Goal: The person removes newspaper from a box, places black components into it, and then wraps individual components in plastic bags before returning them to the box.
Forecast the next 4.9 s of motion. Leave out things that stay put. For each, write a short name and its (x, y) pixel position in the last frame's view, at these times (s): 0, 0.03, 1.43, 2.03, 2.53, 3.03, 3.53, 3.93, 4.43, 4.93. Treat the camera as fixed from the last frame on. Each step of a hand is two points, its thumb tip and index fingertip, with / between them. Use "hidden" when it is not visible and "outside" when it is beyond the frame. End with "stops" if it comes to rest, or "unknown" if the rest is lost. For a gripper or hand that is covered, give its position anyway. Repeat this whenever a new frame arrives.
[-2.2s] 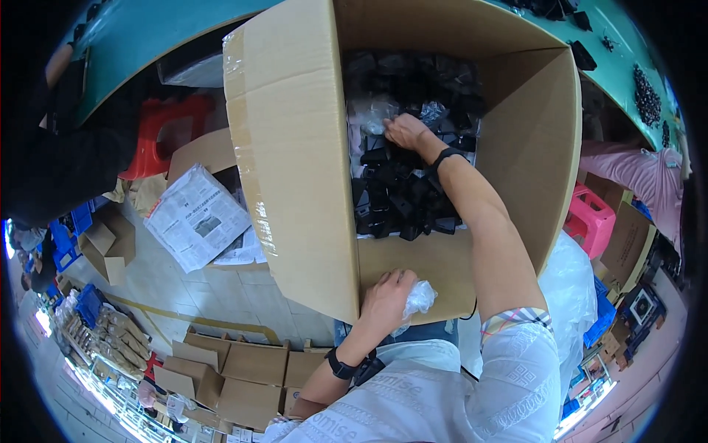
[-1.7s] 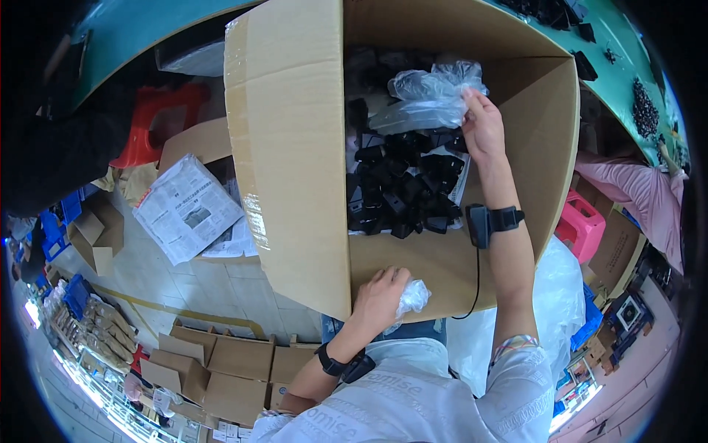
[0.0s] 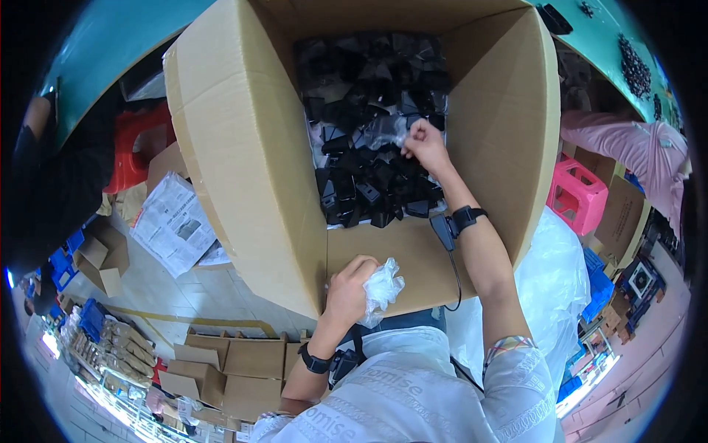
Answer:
bunch of clear plastic bags: (386, 132) (392, 126) (407, 141) (415, 120) (405, 134) (416, 105) (407, 91) (412, 92) (402, 152) (381, 112)
right hand: (409, 137)/(414, 138) (411, 133)/(417, 134) (418, 134)/(418, 124) (431, 123)/(441, 112) (424, 122)/(417, 121) (431, 91)/(430, 96) (421, 84)/(424, 86) (429, 84)/(426, 85) (408, 137)/(406, 128) (394, 89)/(400, 84)

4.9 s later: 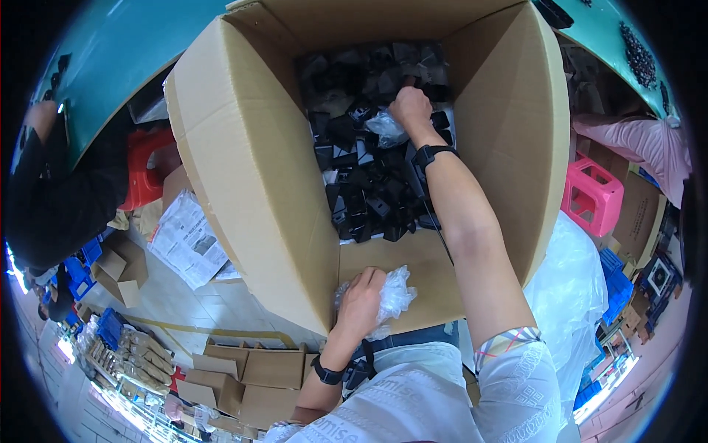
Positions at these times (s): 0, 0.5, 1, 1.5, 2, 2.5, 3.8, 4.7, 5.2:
crumpled wad of clear plastic bags: (393, 295) (397, 298) (398, 299) (397, 298) (398, 298) (402, 299) (405, 284) (402, 276) (408, 281)
bunch of clear plastic bags: (386, 126) (421, 107) (406, 131) (379, 117) (379, 111) (404, 125) (356, 121) (358, 125) (377, 130)
left hand: (386, 301)/(384, 280) (386, 300)/(386, 284) (384, 298)/(386, 284) (384, 299)/(386, 283) (384, 300)/(386, 282) (392, 304)/(390, 283) (390, 292)/(392, 272) (391, 286)/(388, 265) (396, 292)/(395, 271)
right hand: (397, 102)/(403, 96) (430, 95)/(426, 98) (410, 96)/(399, 95) (372, 91)/(377, 82) (375, 83)/(377, 81) (415, 99)/(416, 106) (342, 100)/(353, 89) (354, 98)/(361, 89) (383, 99)/(379, 93)

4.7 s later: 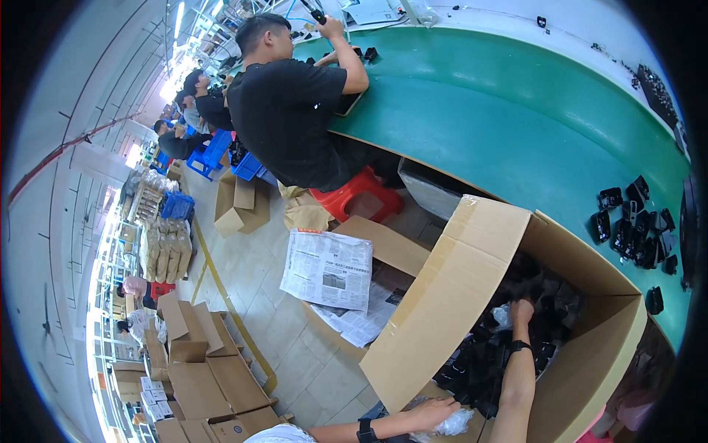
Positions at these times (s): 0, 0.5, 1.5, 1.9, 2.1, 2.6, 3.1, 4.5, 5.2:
crumpled wad of clear plastic bags: (452, 422) (452, 428) (440, 431) (442, 424) (443, 415) (481, 398) hidden hidden hidden
bunch of clear plastic bags: (502, 316) (516, 329) (488, 304) (489, 382) (484, 412) (460, 431) hidden hidden hidden
left hand: (439, 423)/(453, 409) (438, 429)/(451, 416) (432, 430)/(446, 417) (442, 430)/(448, 416) (451, 419)/(455, 407) (472, 400)/(484, 396) unknown
right hand: (515, 298)/(522, 294) (535, 313)/(535, 307) (503, 287)/(507, 287) (505, 365)/(505, 366) (502, 394)/(504, 396) (517, 418)/(517, 416) unknown

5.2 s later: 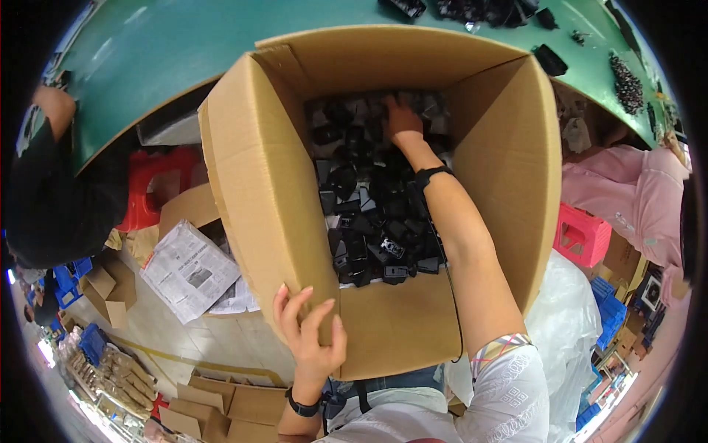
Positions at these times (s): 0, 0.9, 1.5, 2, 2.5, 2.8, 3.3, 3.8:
bunch of clear plastic bags: hidden hidden (380, 132) (416, 130) (405, 159) (420, 156) (411, 167) (407, 185)
right hand: (390, 116)/(391, 105) (390, 146)/(393, 142) (394, 145)/(397, 144) (412, 115)/(417, 113) (418, 147)/(422, 146) (428, 142)/(428, 133) (413, 144)/(415, 156) (408, 170)/(408, 168)

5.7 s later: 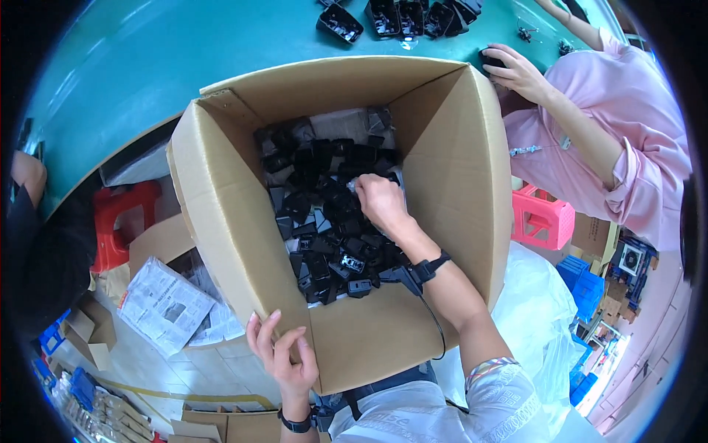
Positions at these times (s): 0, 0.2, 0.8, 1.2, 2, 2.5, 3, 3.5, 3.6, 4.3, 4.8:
bunch of clear plastic bags: (356, 186) (361, 193) (387, 201) (400, 179) (382, 143) (354, 160) (329, 175) (289, 173) (295, 177) (362, 230) (369, 225)
left hand: (298, 342)/(298, 333) (298, 340)/(300, 331) (299, 339)/(302, 334) (300, 342)/(302, 337) (301, 343)/(304, 338) (300, 342)/(305, 338) (304, 342)/(307, 339) (302, 343)/(305, 341) (302, 342)/(306, 340) (316, 314)/(306, 293) (325, 252)/(303, 226)
right hand: (360, 189)/(362, 187) (364, 195)/(372, 187) (384, 174)/(387, 175) (395, 144)/(394, 139) (392, 127)/(382, 126) (311, 139)/(313, 126) (316, 144)/(322, 137) (272, 148)/(276, 138) (270, 148)/(273, 143) (353, 175)/(357, 184) (365, 198)/(363, 189)

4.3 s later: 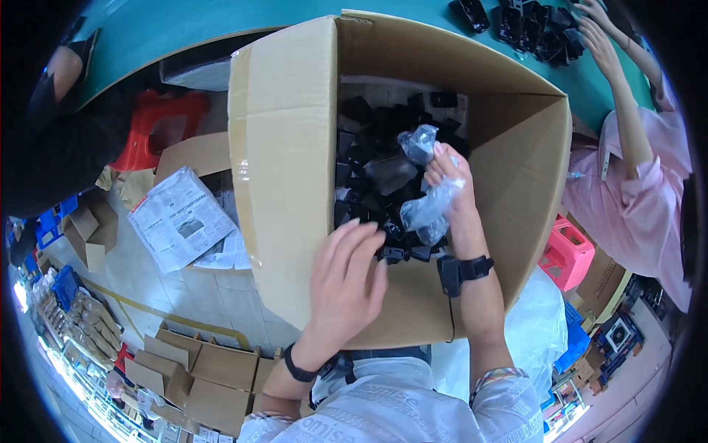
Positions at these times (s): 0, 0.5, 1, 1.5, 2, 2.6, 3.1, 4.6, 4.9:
bunch of clear plastic bags: (428, 199) (429, 198) (399, 232) (361, 216) (447, 251) (538, 414) hidden hidden hidden
handful of black plastic components: hidden hidden hidden hidden hidden hidden hidden (373, 238) (387, 236)
left hand: (374, 264)/(377, 240) (381, 209)/(369, 177) (361, 188)/(357, 188) (349, 184)/(349, 184) (422, 254)/(422, 239) (382, 308)/(378, 297) (378, 304)/(375, 292) (343, 234)/(342, 237) (366, 226)/(374, 230)
right hand: (437, 147)/(437, 156) (435, 172)/(434, 163) (394, 204)/(402, 180) (369, 190)/(373, 181) (456, 223)/(453, 230) (548, 406)/(552, 405) (460, 338)/(460, 335) (426, 224)/(436, 234) (424, 218)/(410, 231)

